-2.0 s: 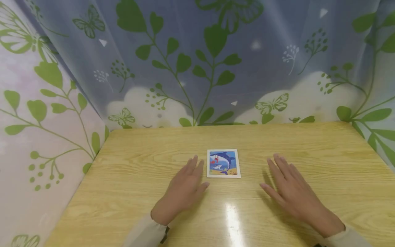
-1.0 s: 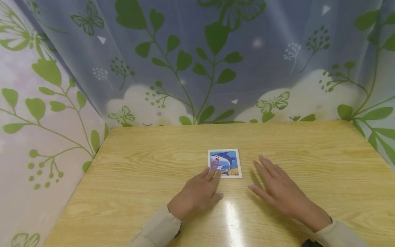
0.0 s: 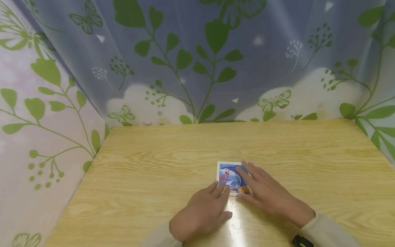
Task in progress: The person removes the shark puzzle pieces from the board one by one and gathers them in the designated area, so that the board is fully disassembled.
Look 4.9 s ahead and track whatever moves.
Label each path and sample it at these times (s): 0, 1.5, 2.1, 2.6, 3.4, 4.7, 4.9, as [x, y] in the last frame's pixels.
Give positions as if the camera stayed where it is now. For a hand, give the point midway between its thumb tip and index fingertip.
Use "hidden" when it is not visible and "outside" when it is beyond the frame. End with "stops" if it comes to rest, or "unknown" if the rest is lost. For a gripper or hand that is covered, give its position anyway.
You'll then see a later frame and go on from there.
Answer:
blue and white shark nose puzzle piece: [224, 169] [226, 173] [226, 172] [226, 171] [225, 171] [214, 166] [206, 162]
left hand: [229, 197] [229, 192] [222, 171] [222, 170] [222, 170] [211, 160] [203, 157]

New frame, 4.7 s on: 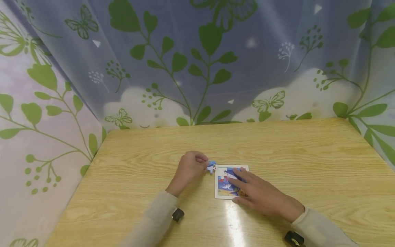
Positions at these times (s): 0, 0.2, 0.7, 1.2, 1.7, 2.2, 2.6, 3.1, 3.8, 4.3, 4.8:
blue and white shark nose puzzle piece: [211, 167] [203, 163] [189, 160] stops
red and blue shark mouth puzzle piece: [223, 182] [223, 182] [223, 182] [223, 182] [223, 182] [223, 182] [223, 182] [223, 181] [222, 179] [218, 177] [202, 175]
left hand: [208, 161] [200, 158] [187, 156] [185, 156] [186, 155] [212, 168] [220, 178] [220, 178] [219, 175] [216, 171] [200, 168]

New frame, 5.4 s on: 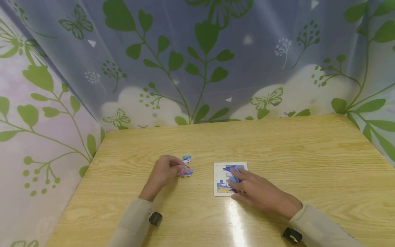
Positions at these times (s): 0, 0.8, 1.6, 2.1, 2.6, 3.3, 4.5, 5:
blue and sandy corner puzzle piece: [222, 188] [222, 188] [222, 188] [222, 188] [222, 188] [222, 186] [203, 184] [190, 184]
left hand: [184, 165] [184, 162] [207, 173] [218, 182] [219, 185] [218, 184] [200, 178] [188, 179]

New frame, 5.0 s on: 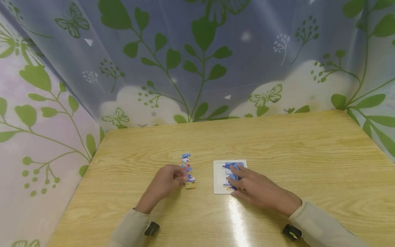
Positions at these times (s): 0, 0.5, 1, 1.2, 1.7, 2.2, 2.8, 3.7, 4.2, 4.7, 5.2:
dark blue shark back puzzle piece: [228, 166] [228, 166] [228, 166] [228, 166] [228, 166] [228, 166] [228, 166] [230, 166] [230, 166] [220, 162] [204, 159]
left hand: [188, 177] [182, 177] [182, 175] [182, 174] [194, 168] [217, 166] [222, 165] [222, 165] [222, 164] [212, 160] [197, 158]

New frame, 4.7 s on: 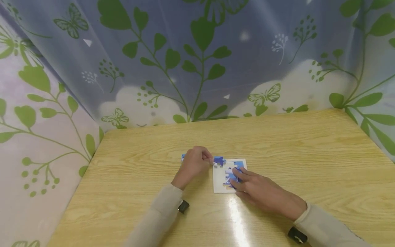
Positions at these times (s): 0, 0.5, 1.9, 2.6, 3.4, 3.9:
dark blue shark back puzzle piece: [219, 161] [204, 158] hidden [199, 157] stops
left hand: [211, 159] [197, 157] [206, 160] [225, 170] stops

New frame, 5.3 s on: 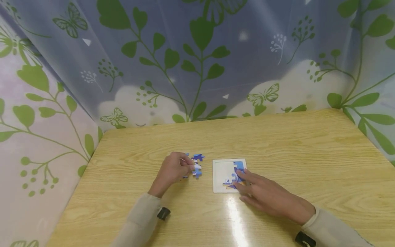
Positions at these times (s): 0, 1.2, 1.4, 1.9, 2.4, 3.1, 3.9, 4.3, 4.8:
sandy puzzle piece with blue tail: [230, 185] [230, 185] [230, 185] [230, 185] [230, 184] [231, 183] [222, 182] [212, 181] [201, 180]
left hand: [194, 166] [205, 166] [212, 171] [224, 179] [225, 180] [226, 179] [217, 174] [206, 174] [196, 174]

